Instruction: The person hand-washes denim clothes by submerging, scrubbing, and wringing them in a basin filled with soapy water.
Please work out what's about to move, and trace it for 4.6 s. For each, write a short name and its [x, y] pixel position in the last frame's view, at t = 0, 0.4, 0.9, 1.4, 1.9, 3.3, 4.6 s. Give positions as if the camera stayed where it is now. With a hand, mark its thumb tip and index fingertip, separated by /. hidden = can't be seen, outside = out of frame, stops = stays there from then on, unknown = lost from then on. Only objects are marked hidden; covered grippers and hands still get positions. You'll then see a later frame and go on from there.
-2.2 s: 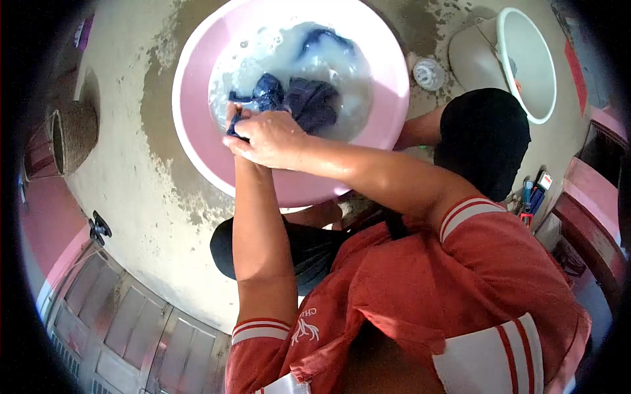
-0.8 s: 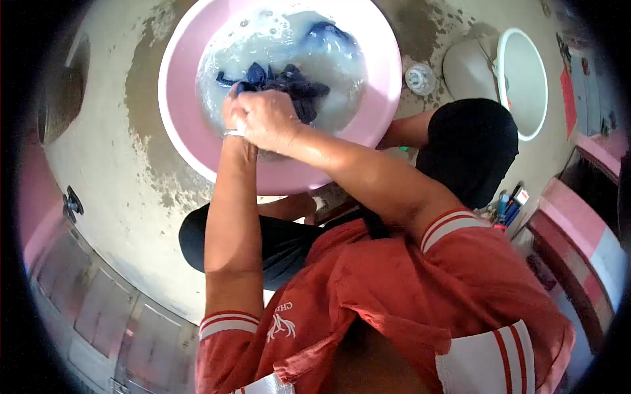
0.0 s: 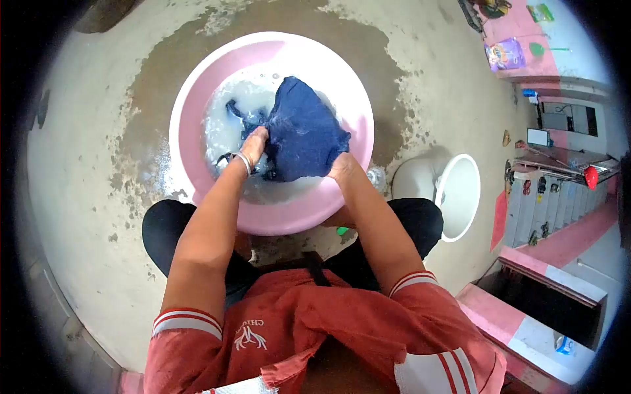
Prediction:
dark blue denim garment: [301, 133] [330, 126] [300, 145] [291, 184] [256, 132] [262, 140] [252, 144]
left hand: [262, 126]/[271, 130] [291, 127]/[289, 127] [269, 128]/[269, 125] [250, 141]/[251, 136] [228, 112]/[230, 113] [231, 117]/[242, 118] [224, 116]/[234, 114]
right hand: [316, 128]/[298, 127] [372, 115]/[349, 105] [360, 178]/[361, 179] [297, 164]/[302, 154] [286, 114]/[288, 112] [233, 106]/[236, 116] [231, 108]/[232, 115]

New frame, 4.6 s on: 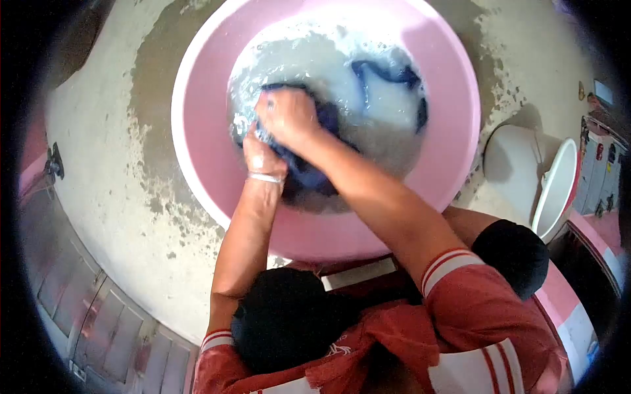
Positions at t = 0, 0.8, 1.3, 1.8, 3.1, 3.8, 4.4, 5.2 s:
dark blue denim garment: [306, 148] [308, 145] [292, 131] [332, 154] [305, 145] [294, 144] [308, 143] [300, 147]
left hand: [251, 117]/[267, 106] [259, 108]/[274, 100] [228, 116]/[254, 105] [249, 185]/[231, 182] [259, 108]/[275, 102] [249, 99]/[263, 89] [253, 90]/[272, 81] [250, 100]/[259, 107]
right hand: [258, 105]/[264, 112] [260, 107]/[265, 106] [326, 88]/[337, 90] [387, 112]/[394, 104] [259, 98]/[264, 105] [248, 84]/[250, 83] [249, 94]/[256, 98] [254, 89]/[265, 91]

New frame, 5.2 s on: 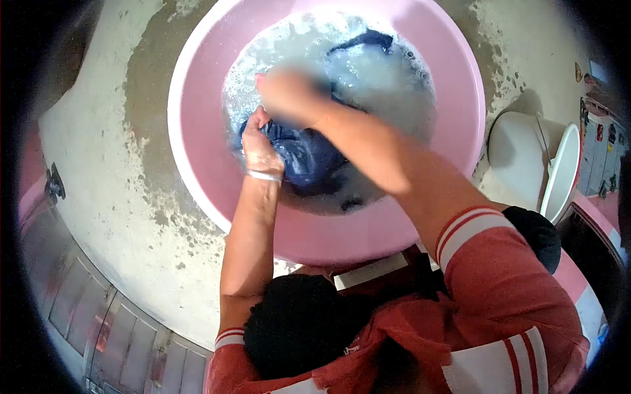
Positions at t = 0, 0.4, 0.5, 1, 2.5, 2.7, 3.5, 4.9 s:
dark blue denim garment: [306, 150] [320, 140] [309, 150] [289, 137] [299, 164] [315, 142] [297, 143] [305, 149]
left hand: [250, 104]/[260, 112] [251, 114]/[263, 101] [251, 112]/[263, 107] [224, 116]/[232, 118] [259, 126]/[277, 118] [236, 131]/[254, 120] [249, 127]/[255, 124] [271, 122]/[287, 115]
right hand: [252, 93]/[264, 95] [245, 130]/[252, 125] [252, 109]/[261, 110] [313, 96]/[325, 97] [257, 106]/[268, 109] [227, 153]/[245, 156] [307, 107]/[309, 96] [263, 115]/[275, 119]

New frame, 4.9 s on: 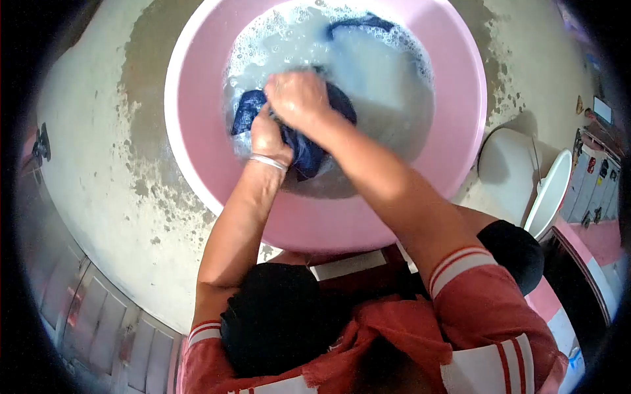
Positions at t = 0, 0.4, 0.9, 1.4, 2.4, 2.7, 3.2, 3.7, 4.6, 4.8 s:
dark blue denim garment: [301, 130] [300, 109] [311, 105] [303, 109] [300, 132] [302, 113] [298, 111] [300, 110] [285, 101] [292, 117]
left hand: [270, 98]/[288, 93] [242, 70]/[264, 75] [292, 113]/[279, 113] [208, 98]/[214, 98] [259, 92]/[278, 84] [244, 92]/[263, 95] [246, 74]/[254, 72] [245, 83]/[269, 76] [234, 67]/[256, 66] [247, 84]/[256, 82]
right hand: [265, 89]/[275, 95] [320, 37]/[321, 50] [346, 69]/[355, 71] [369, 77]/[380, 80] [260, 80]/[270, 93] [246, 104]/[260, 105] [261, 56]/[267, 53] [236, 88]/[250, 94] [281, 28]/[290, 35] [280, 57]/[282, 56]

